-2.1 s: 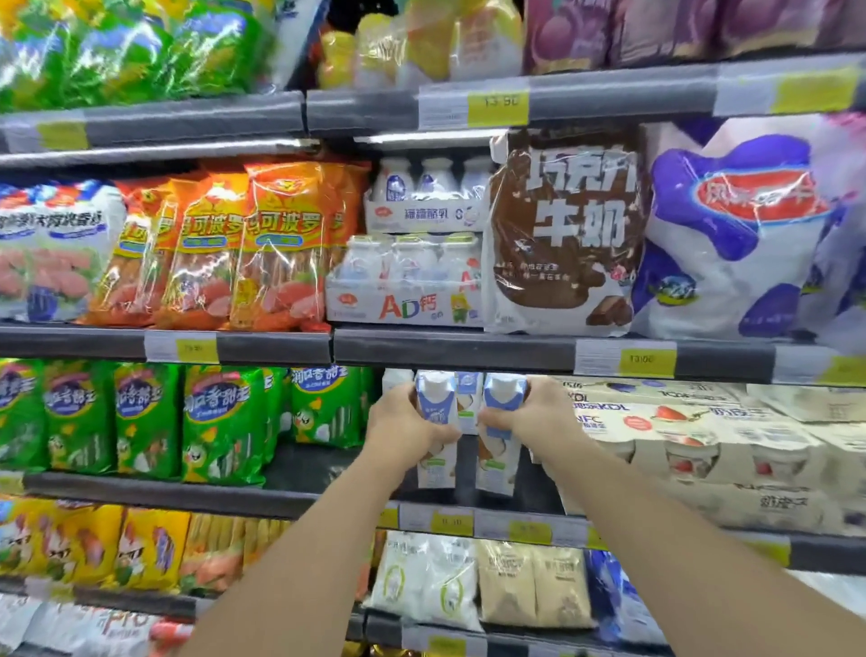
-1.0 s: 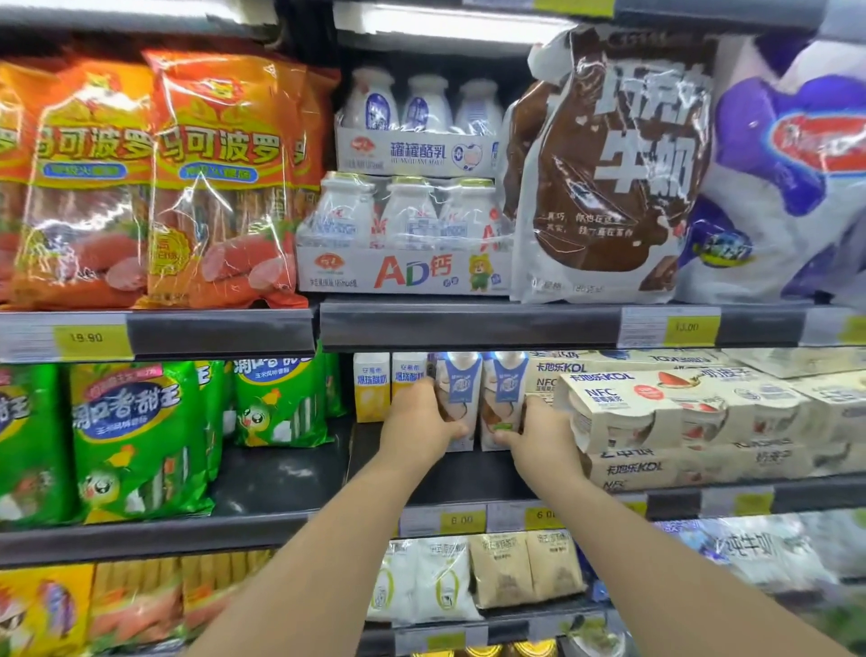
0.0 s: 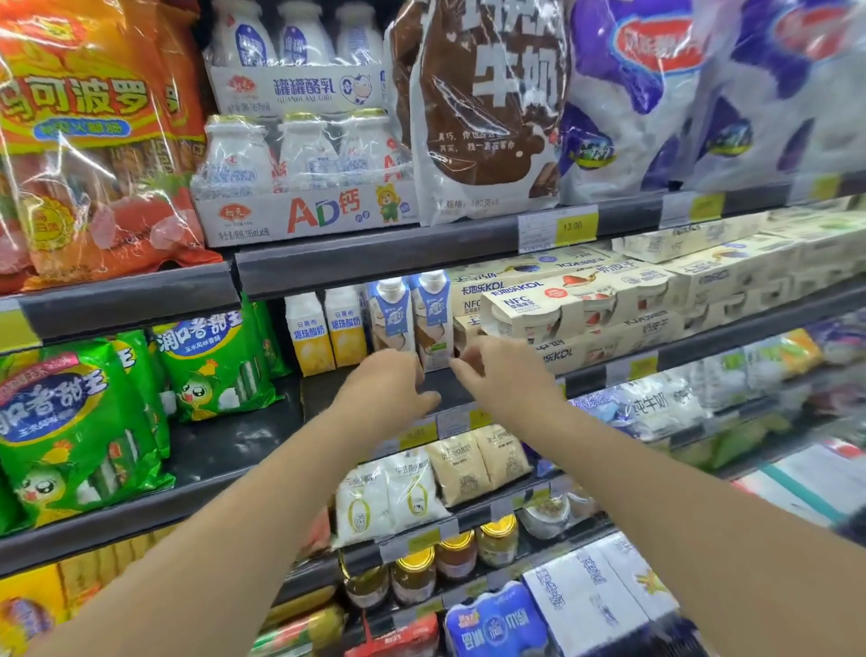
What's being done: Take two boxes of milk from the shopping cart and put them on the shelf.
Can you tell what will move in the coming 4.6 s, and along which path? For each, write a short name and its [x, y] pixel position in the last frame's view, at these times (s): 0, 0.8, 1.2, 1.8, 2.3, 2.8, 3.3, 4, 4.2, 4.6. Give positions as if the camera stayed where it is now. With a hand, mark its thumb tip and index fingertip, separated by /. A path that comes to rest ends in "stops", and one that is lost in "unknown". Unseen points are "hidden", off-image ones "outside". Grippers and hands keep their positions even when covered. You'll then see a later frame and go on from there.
left hand: [438, 391]/[416, 379] outside outside outside outside outside outside outside outside outside
right hand: [452, 358]/[462, 365] outside outside outside outside outside outside outside outside outside

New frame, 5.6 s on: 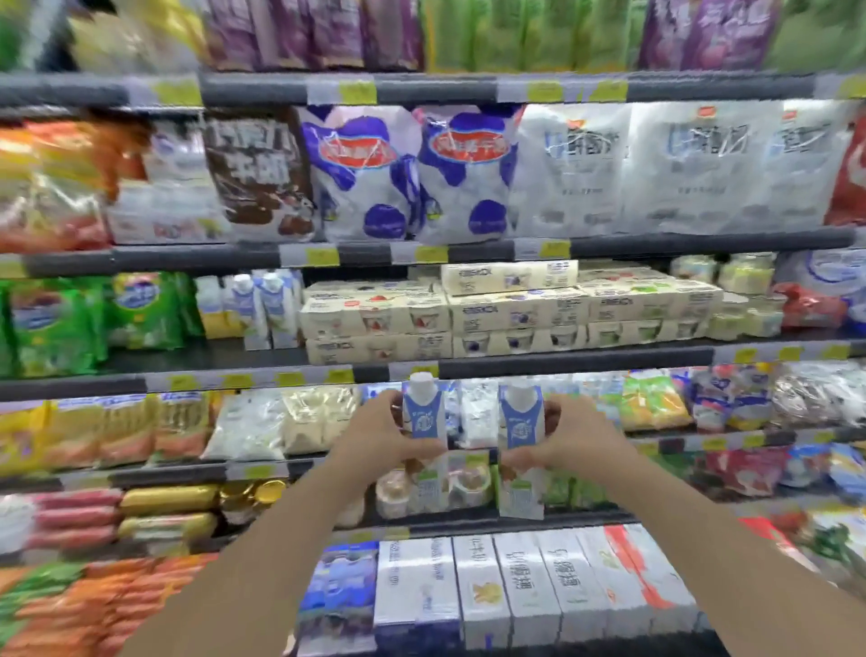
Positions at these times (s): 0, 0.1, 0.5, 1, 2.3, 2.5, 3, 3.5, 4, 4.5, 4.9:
blue and white milk carton: [425, 442] [347, 438] [154, 417] [197, 347] [238, 323] [238, 322] [236, 322] [235, 322] [235, 322] hidden hidden
blue and white milk carton: [521, 448] [431, 443] [228, 410] [253, 341] [266, 323] [268, 322] [268, 324] [264, 323] [264, 323] hidden hidden
left hand: [443, 453]/[423, 413] [364, 448]/[347, 408] [173, 419]/[160, 392] [212, 355]/[191, 335] [244, 343]/[233, 330] [244, 343]/[234, 329] [242, 346]/[231, 329] [227, 357]/[216, 346] [346, 411]/[354, 363] [705, 591]/[701, 489] outside
right hand: [500, 465]/[523, 435] [411, 462]/[439, 433] [207, 430]/[236, 401] [236, 355]/[262, 336] [252, 333]/[273, 330] [256, 331]/[275, 327] [254, 335]/[281, 334] [248, 354]/[280, 345] [379, 418]/[423, 381] outside outside

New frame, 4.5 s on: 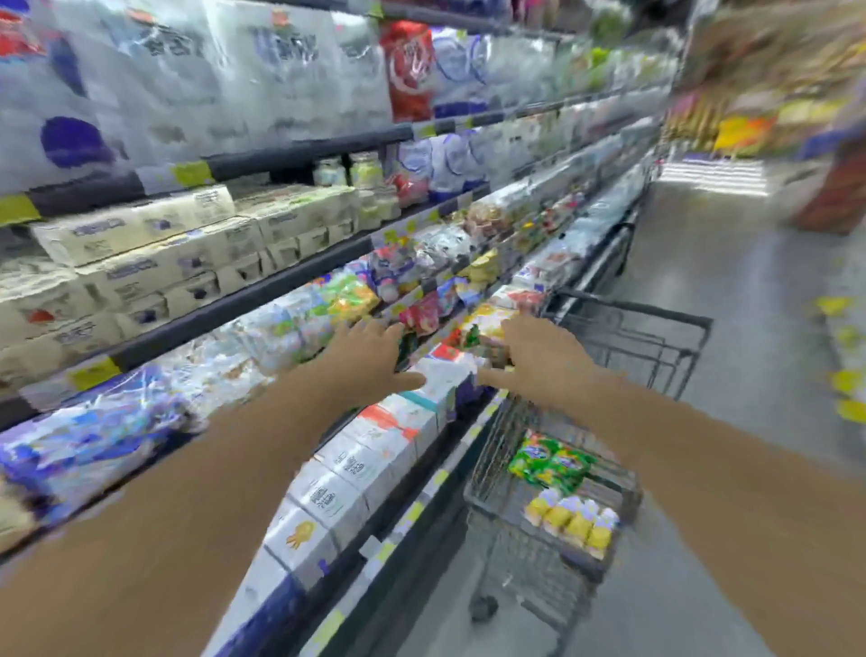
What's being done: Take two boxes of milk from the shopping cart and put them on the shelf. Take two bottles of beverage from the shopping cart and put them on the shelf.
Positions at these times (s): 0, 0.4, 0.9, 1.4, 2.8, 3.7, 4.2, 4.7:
yellow and white drink bottle: [543, 507] [543, 507] [543, 507] [543, 507] [544, 506] [549, 424] [531, 288] [430, 281]
yellow and white drink bottle: [601, 531] [601, 531] [601, 531] [601, 531] [600, 539] [591, 433] [581, 290] [495, 272]
left hand: [423, 376]/[399, 320] [562, 348]/[546, 313] [620, 369]/[608, 349] [586, 432]/[571, 422] [550, 511]/[537, 498] [559, 433]/[544, 421] [540, 300]/[532, 286] [451, 286]/[426, 273]
right hand: [474, 375]/[509, 349] [594, 353]/[627, 332] [639, 379]/[671, 373] [603, 441]/[614, 445] [585, 531]/[613, 538] [576, 432]/[604, 431] [566, 301]/[587, 284] [481, 283]/[491, 257]

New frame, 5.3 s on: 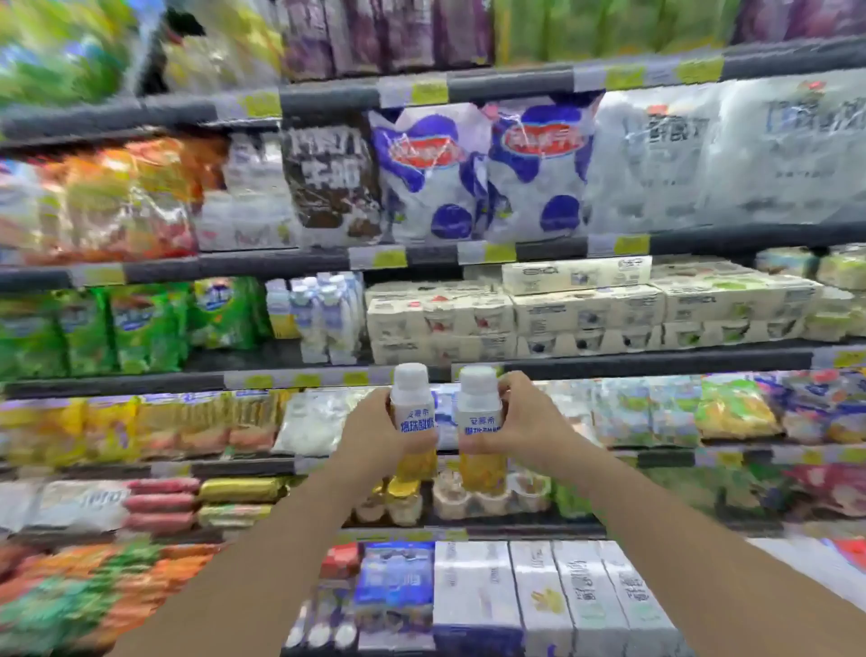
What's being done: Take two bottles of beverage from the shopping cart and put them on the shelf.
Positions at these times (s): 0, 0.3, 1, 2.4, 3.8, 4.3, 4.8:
yellow and white drink bottle: [414, 421] [242, 410] [210, 356] [255, 319] stops
yellow and white drink bottle: [480, 428] [310, 406] [249, 339] [283, 318] stops
left hand: [443, 440]/[417, 410] [259, 421]/[245, 397] [229, 359]/[207, 342] [267, 332]/[256, 318] [280, 336]/[271, 319] [277, 338]/[261, 320] [274, 339]/[261, 319]
right hand: [459, 448]/[489, 401] [290, 424]/[322, 382] [231, 350]/[255, 318] [268, 341]/[288, 329] [256, 354]/[294, 332] [261, 352]/[294, 334] [256, 355]/[287, 340]

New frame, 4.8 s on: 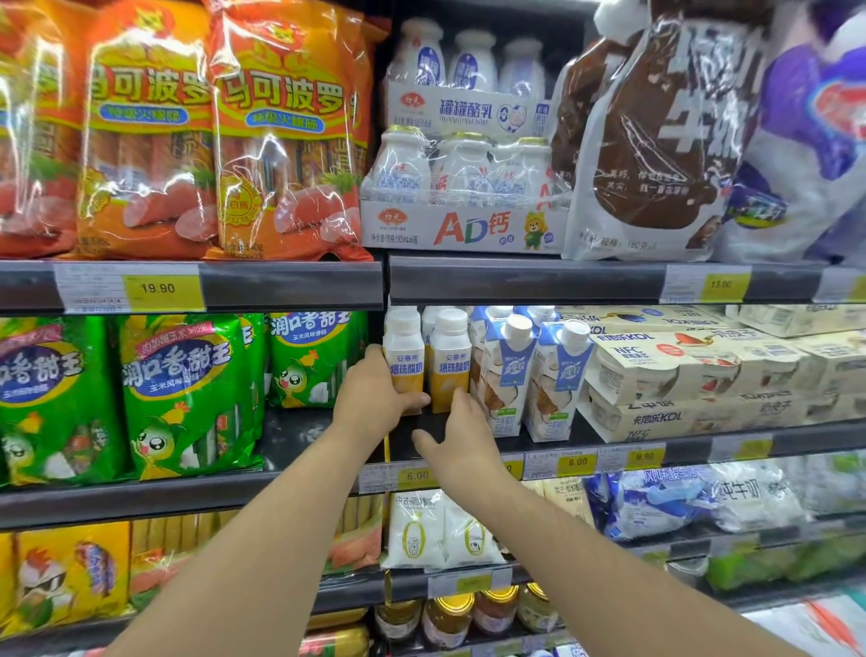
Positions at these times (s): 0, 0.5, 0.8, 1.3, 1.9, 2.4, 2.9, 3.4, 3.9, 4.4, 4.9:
left hand: [428, 396]/[391, 359] [429, 445]/[392, 389] [641, 588]/[583, 474] outside outside outside outside outside outside outside outside
right hand: [415, 431]/[447, 397] [463, 465]/[464, 427] [712, 592]/[712, 510] outside outside outside outside outside outside outside outside

